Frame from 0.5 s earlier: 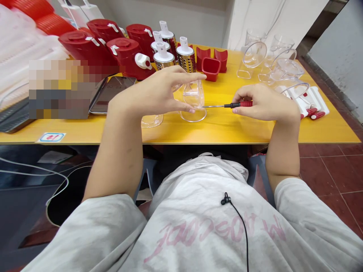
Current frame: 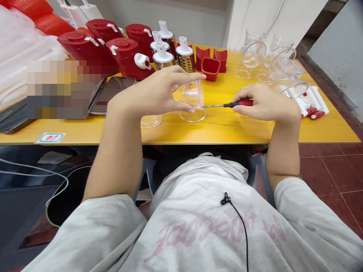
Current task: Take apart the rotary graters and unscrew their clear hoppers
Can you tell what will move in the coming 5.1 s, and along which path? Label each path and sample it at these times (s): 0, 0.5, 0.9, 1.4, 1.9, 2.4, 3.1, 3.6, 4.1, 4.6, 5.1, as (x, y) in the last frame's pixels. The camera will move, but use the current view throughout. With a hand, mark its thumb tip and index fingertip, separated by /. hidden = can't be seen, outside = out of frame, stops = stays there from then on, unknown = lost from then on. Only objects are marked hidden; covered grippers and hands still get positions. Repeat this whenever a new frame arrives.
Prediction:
red and black screwdriver: (233, 104) (232, 105) (232, 101) (242, 98) (236, 102) (236, 102) (251, 93) (251, 91) (258, 87) (260, 92) (247, 105)
clear plastic grater hopper: (191, 99) (191, 99) (191, 99) (192, 91) (192, 93) (192, 94) (197, 101) (202, 104) stops
left hand: (200, 109)/(206, 76) (202, 108)/(206, 77) (201, 110)/(205, 76) (199, 106)/(206, 70) (198, 108)/(210, 73) (199, 106)/(209, 74) (207, 112)/(211, 81) (220, 88)/(218, 82) (224, 50)/(212, 52) (218, 58)/(203, 61) (204, 107)/(212, 86)
right hand: (229, 112)/(234, 110) (230, 115)/(233, 109) (231, 110)/(230, 106) (238, 104)/(242, 107) (236, 107)/(237, 111) (231, 107)/(236, 110) (248, 98)/(251, 102) (249, 96)/(252, 98) (258, 91)/(258, 94) (255, 96)/(261, 101) (243, 110)/(250, 111)

